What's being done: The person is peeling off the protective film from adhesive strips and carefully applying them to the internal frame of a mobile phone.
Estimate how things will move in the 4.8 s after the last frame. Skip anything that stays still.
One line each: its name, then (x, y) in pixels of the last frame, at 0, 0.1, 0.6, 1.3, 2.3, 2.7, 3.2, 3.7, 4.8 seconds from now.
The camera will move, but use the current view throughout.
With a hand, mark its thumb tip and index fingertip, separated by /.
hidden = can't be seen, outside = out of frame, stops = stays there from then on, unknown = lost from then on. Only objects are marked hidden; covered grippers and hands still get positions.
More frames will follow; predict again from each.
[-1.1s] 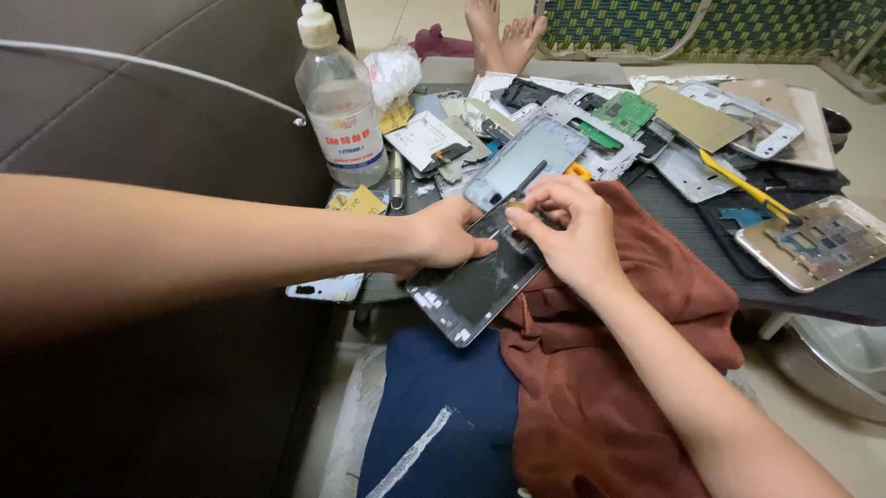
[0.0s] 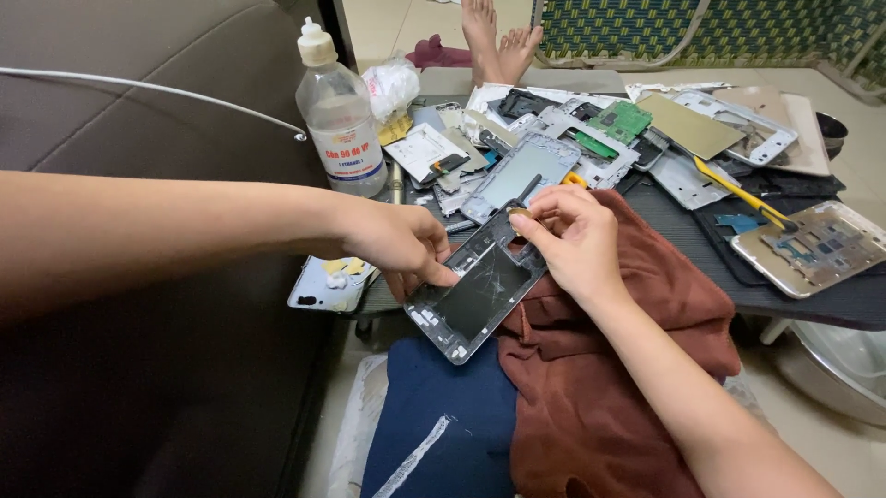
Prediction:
black phone frame: (479, 288) (478, 287) (537, 271) (541, 276) (516, 255) (511, 261) (521, 263) stops
gray-blue phone back cover: (521, 180) (521, 180) (537, 177) (550, 146) (526, 152) stops
small yellow wad: (519, 213) (522, 210) (584, 202) (579, 202) (545, 228) (520, 255) (542, 229) (523, 249) (550, 219)
left hand: (453, 280)/(435, 276) (451, 282)/(435, 277) (546, 205)/(494, 165) (511, 165)/(524, 129) (506, 254)/(500, 250) stops
right hand: (513, 218)/(524, 217) (515, 215)/(526, 214) (574, 200)/(587, 193) (569, 201)/(580, 199) (563, 195)/(578, 189) (534, 224)/(547, 217) (538, 227)/(551, 217) (518, 244)/(525, 234) (548, 212)/(557, 213)

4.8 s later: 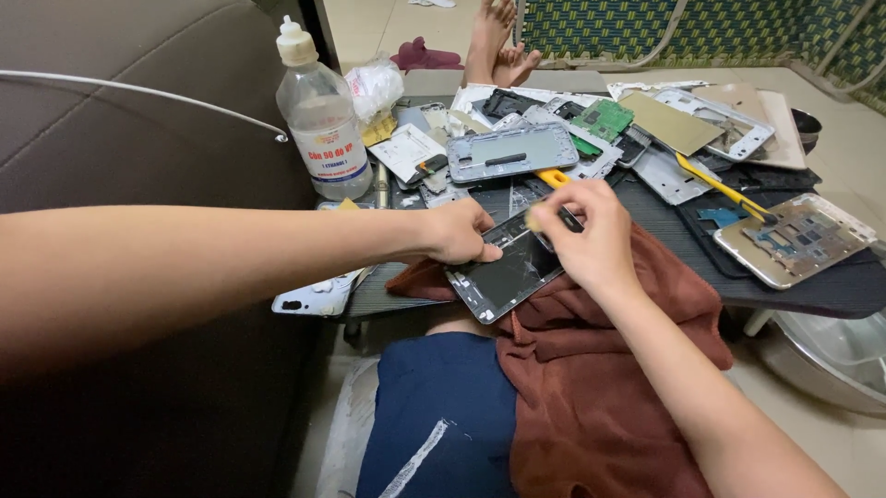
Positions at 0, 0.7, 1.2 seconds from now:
black phone frame: (508, 266) (507, 264) (484, 261)
small yellow wad: (536, 219) (560, 206) (545, 205)
right hand: (533, 212)/(542, 213) (561, 206)/(570, 202) (540, 207)/(549, 205)

